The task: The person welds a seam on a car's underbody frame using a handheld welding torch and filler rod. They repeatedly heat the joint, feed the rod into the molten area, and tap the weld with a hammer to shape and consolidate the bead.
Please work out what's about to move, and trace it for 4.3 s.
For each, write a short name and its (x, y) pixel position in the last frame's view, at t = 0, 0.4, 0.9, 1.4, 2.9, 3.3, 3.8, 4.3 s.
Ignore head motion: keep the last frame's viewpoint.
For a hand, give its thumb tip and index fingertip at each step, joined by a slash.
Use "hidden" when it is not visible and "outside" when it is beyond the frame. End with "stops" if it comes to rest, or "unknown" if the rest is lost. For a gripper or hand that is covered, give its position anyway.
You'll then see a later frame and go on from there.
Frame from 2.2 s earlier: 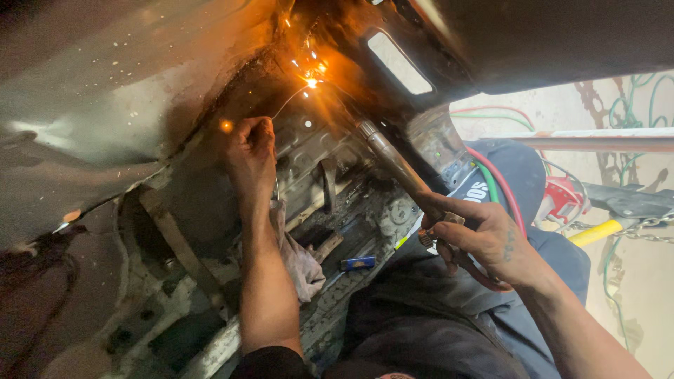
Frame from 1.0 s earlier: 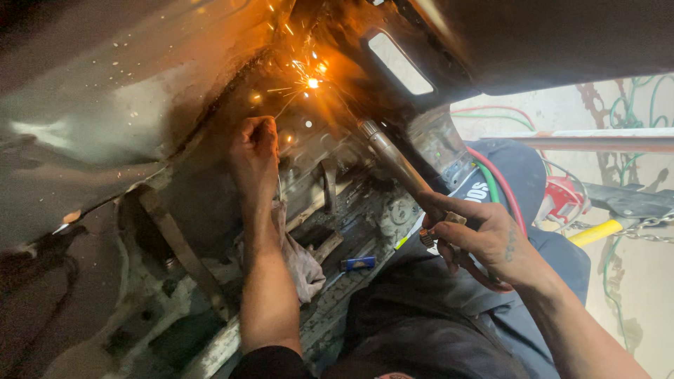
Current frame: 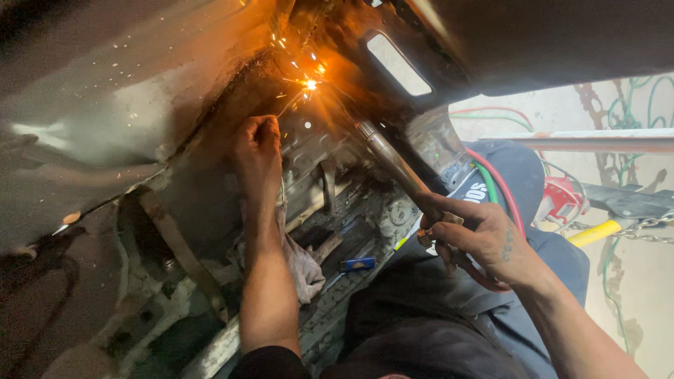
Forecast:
brass gas welding torch with hoses: (404, 177) (403, 175) (406, 174) (398, 170) (393, 162) (396, 162) stops
thin bent filler rod: (279, 132) (276, 132) (256, 122) (254, 164) (250, 127) stops
left hand: (272, 121)/(275, 122) (269, 119)/(274, 122) (253, 118)/(259, 103) (250, 160)/(248, 143) (246, 145)/(257, 131) (250, 141)/(259, 130) (246, 141)/(256, 130) (245, 139)/(255, 129)
right hand: (434, 227)/(416, 200) (433, 225)/(417, 197) (433, 223)/(415, 194) (416, 208)/(395, 181) (414, 201)/(393, 173) (417, 200)/(394, 173) stops

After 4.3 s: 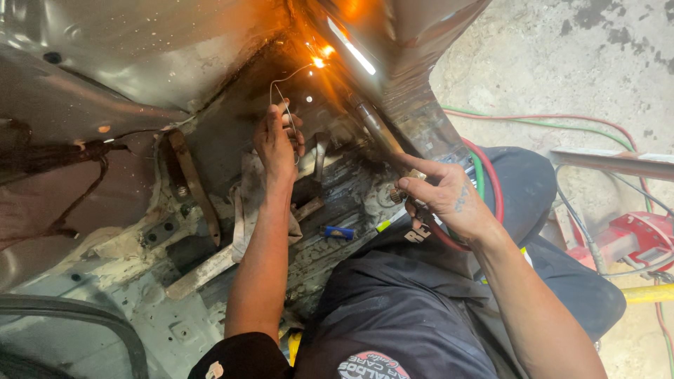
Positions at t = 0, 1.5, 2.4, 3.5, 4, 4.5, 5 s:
right hand: (400, 183)/(391, 158) (398, 184)/(389, 159) (396, 185)/(388, 159) (397, 187)/(390, 161) (397, 187)/(389, 162) (396, 187)/(389, 161) (411, 176)/(401, 149)

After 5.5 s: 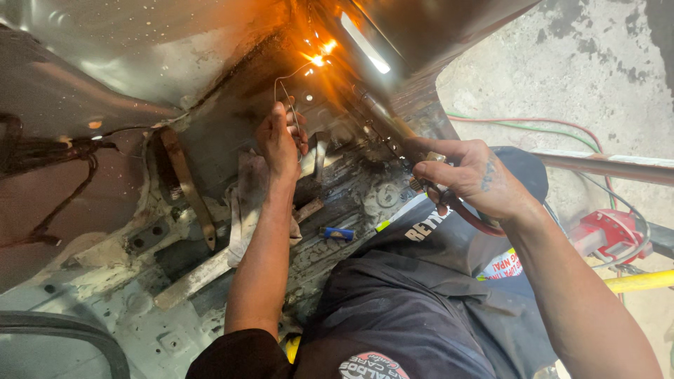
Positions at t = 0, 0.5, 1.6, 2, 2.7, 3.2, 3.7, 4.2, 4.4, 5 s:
thin bent filler rod: (285, 93) (287, 92) (289, 91) (289, 90) (287, 89) (287, 88) (286, 89) (283, 89) (289, 96) (317, 116)
left hand: (277, 106)/(293, 104) (279, 106)/(295, 104) (281, 106)/(296, 103) (282, 104)/(297, 104) (279, 101)/(295, 100) (280, 101)/(295, 100) (281, 103)/(289, 99) (278, 118)/(265, 96) (268, 109)/(260, 90) (325, 155)/(315, 118)

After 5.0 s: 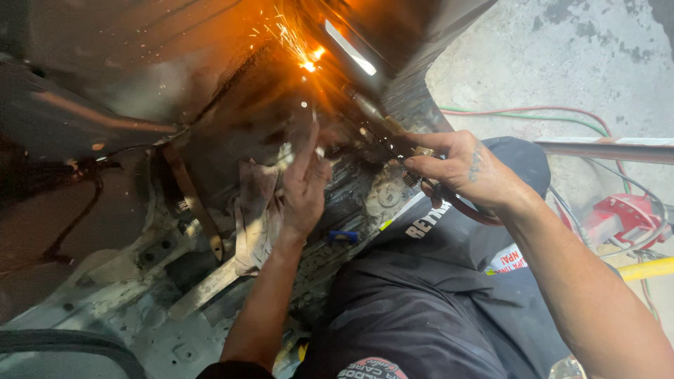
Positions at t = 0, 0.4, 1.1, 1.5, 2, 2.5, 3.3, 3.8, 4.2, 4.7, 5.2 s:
thin bent filler rod: (314, 121) (323, 163) (270, 142) (271, 140) stops
left hand: (324, 158)/(312, 123) (320, 193)/(328, 188) (274, 153)/(276, 143) (276, 149)/(280, 140) (275, 147)/(277, 138) (274, 148)/(276, 138) (274, 147)/(275, 136) stops

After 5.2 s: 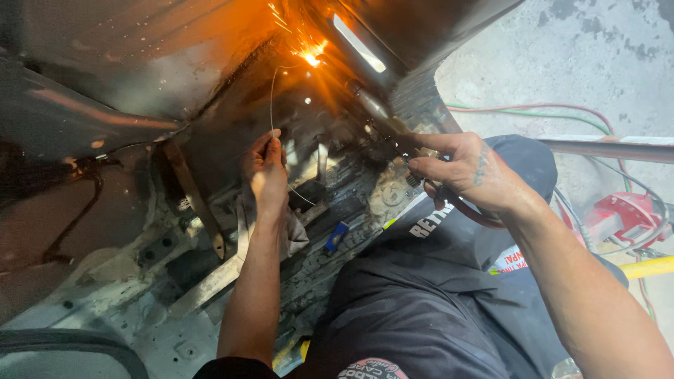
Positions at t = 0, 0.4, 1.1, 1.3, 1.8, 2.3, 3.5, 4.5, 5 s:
brass gas welding torch with hoses: (396, 124) (396, 124) (395, 125) (395, 125) (395, 126) (395, 132) (572, 183) (572, 217) (564, 217)
thin bent filler rod: (273, 131) (273, 130) (273, 130) (272, 130) (272, 129) (269, 137) (326, 191) (333, 192) (333, 192)
yellow-handled hammer: (305, 348) (305, 348) (305, 348) (305, 348) (305, 348) (305, 348) (305, 348) (305, 348) (308, 371)
dirty gray rag: (293, 230) (293, 230) (293, 230) (293, 230) (293, 230) (293, 230) (293, 230) (312, 237) (358, 252)
left hand: (276, 138)/(278, 129) (275, 137)/(277, 128) (276, 135)/(279, 127) (275, 134)/(278, 126) (276, 134)/(277, 126) (272, 146)/(275, 138) (291, 199)/(281, 191) (225, 243)/(221, 236) (301, 313)/(295, 308)
right hand: (412, 165)/(396, 145) (410, 166)/(394, 145) (408, 165)/(394, 148) (406, 166)/(393, 150) (406, 166)/(391, 142) (420, 187)/(403, 153) (580, 272)/(583, 233) (574, 255)/(572, 239) (567, 259)/(566, 245)

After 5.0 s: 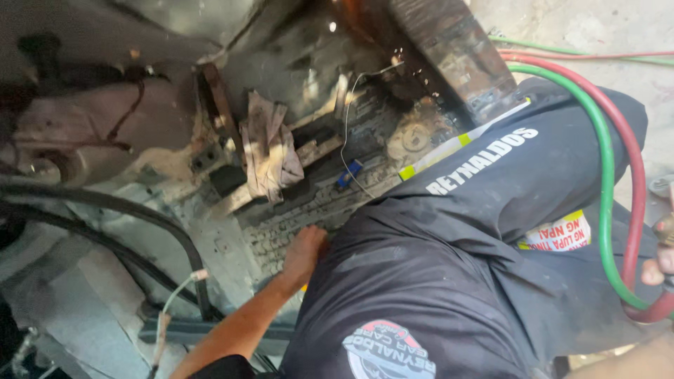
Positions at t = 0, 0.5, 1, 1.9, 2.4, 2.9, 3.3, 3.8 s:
brass gas welding torch with hoses: (668, 211) outside outside outside outside outside outside outside
yellow-handled hammer: (303, 287) (296, 251) (288, 208) (292, 34) (295, 10) (301, 33) (292, 13) (311, 22)
left hand: (325, 248)/(321, 243) (305, 266)/(297, 261) (287, 206)/(279, 194) (284, 18)/(290, 32) outside/(299, 6) (296, 31)/(292, 24) (297, 18)/outside (305, 22)/outside
right hand: (652, 263)/(659, 247) outside/(658, 224) (670, 246)/(639, 228) (666, 252)/outside (665, 254)/outside (660, 248)/outside (663, 253)/outside (670, 248)/outside

